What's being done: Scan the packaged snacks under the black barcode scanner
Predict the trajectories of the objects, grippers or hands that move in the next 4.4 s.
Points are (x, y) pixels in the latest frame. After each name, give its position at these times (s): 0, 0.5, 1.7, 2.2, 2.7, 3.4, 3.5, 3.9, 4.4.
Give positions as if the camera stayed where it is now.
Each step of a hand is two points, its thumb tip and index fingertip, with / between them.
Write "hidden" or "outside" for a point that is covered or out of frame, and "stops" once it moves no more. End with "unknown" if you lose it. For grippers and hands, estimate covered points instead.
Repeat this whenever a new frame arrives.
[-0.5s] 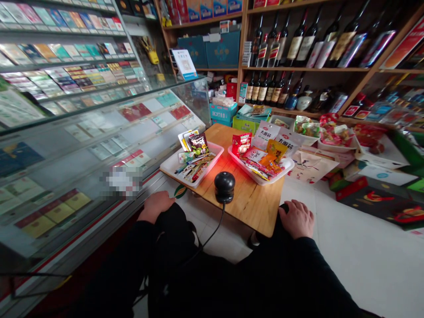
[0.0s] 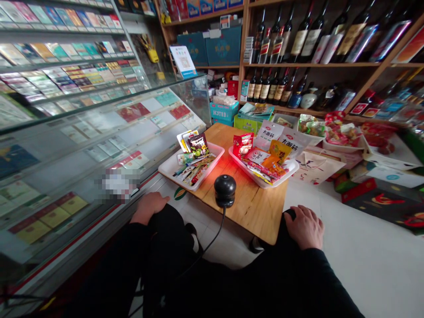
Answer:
small green snack stick: hidden hidden hidden hidden (204, 158) (207, 154) (211, 156) (219, 161) (220, 164)
left hand: (170, 196)/(160, 201) (163, 192)/(155, 199) (201, 165)/(204, 167) (202, 167)/(203, 169) unknown
right hand: (288, 213)/(292, 207) (287, 213)/(291, 207) (209, 156)/(210, 156) (210, 159)/(213, 157) (209, 156)/(212, 155) (219, 153)/(222, 156) (222, 155)/(225, 158) (230, 163)/(231, 164) (231, 167)/(232, 166)

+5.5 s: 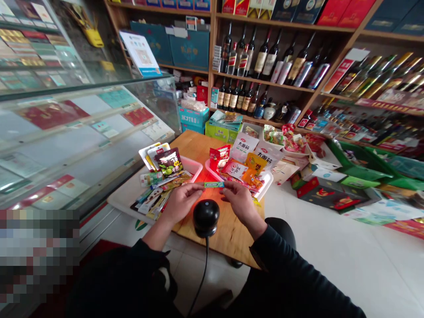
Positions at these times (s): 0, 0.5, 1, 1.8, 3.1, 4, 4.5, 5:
small green snack stick: (213, 185) (245, 178) (261, 182) stops
thin dark snack stick: hidden hidden hidden hidden (191, 179) (210, 189) (209, 192) (209, 194)
left hand: (204, 192)/(206, 188) (244, 184)/(243, 182) (263, 185)/(263, 181) (174, 181)/(176, 177) (183, 179)/(181, 181) (202, 187)/(203, 190) (200, 192)/(202, 194) (201, 193)/(203, 194)

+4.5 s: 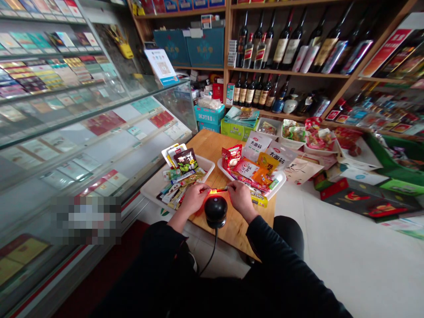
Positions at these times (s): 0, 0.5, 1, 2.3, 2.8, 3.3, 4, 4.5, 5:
thin dark snack stick: (218, 190) (218, 191) (218, 191) (218, 186) (234, 178) (249, 179) hidden hidden hidden
left hand: (209, 190)/(211, 191) (210, 190)/(212, 191) (211, 190)/(213, 191) (210, 188)/(212, 188) (227, 174)/(228, 178) (240, 171)/(242, 163) (174, 207)/(173, 207) (160, 232)/(160, 233) (164, 237)/(165, 238)
right hand: (230, 187)/(227, 189) (230, 188)/(228, 189) (231, 188)/(229, 190) (229, 182)/(225, 182) (246, 179)/(242, 180) (263, 179)/(260, 176) (283, 216)/(280, 215) (276, 224)/(275, 222) (278, 231)/(276, 228)

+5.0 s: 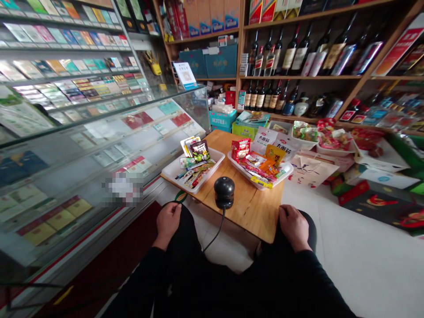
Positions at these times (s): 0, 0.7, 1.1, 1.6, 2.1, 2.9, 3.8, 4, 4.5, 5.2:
gold snack packet: hidden (203, 167) (203, 167) (202, 164) (196, 160) (199, 155) (213, 162) (214, 162) (214, 163) (217, 165)
left hand: (179, 205)/(180, 207) (186, 184)/(186, 185) (193, 168)/(194, 165) (193, 164)/(195, 166) (185, 155)/(186, 155) (192, 157)/(198, 157) (202, 166)/(206, 166) (202, 167)/(206, 167) (203, 167)/(206, 169) (205, 169)/(206, 173)
right hand: (282, 209)/(280, 208) (277, 207)/(277, 207) (259, 174)/(262, 174) (208, 149)/(210, 151) (200, 155)/(200, 156) (202, 153)/(201, 151) (216, 165)/(214, 166) (217, 166)/(215, 166) (216, 167)/(213, 168) (219, 167)/(217, 168)

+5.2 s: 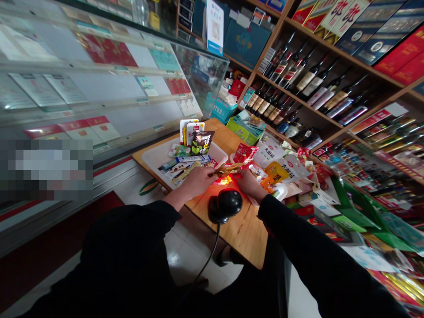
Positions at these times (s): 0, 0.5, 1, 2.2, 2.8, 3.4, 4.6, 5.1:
gold snack packet: (227, 172) (229, 174) (229, 170) (269, 170) (305, 174) (283, 181) (278, 184) (278, 184)
left hand: (218, 177)/(216, 181) (220, 177)/(216, 183) (222, 174)/(221, 174) (275, 167)/(272, 168) (311, 167)/(310, 168) (293, 174)/(292, 172) (246, 162)/(240, 157) (212, 141)/(208, 140)
right hand: (231, 176)/(227, 175) (233, 177)/(229, 178) (235, 176)/(231, 175) (292, 179)/(290, 180) (322, 186)/(321, 187) (300, 186)/(300, 186) (291, 179)/(287, 179) (270, 176)/(266, 178)

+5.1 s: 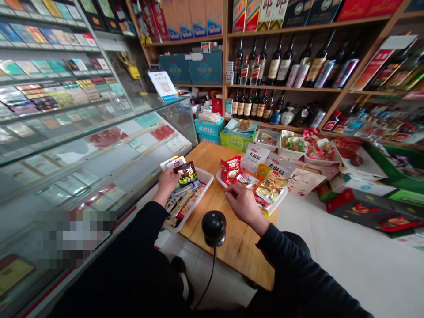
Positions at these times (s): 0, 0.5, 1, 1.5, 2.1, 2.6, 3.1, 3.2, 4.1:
black pouch with green plums: (185, 175) (190, 168) (201, 186) (211, 195) (195, 201) (201, 194) (206, 182) (206, 182) (206, 189)
left hand: (183, 175)/(181, 174) (182, 165)/(181, 169) (187, 184)/(186, 186) (205, 227)/(198, 211) (191, 231)/(196, 219) (185, 217)/(190, 210) (193, 196)/(193, 198) (194, 195)/(194, 197) (195, 198)/(196, 202)
right hand: (228, 194)/(225, 197) (226, 195)/(223, 196) (220, 205)/(220, 197) (227, 226)/(228, 225) (209, 252)/(204, 246) (214, 212)/(215, 213) (219, 194)/(221, 199) (220, 194)/(221, 199) (219, 196)/(217, 198)

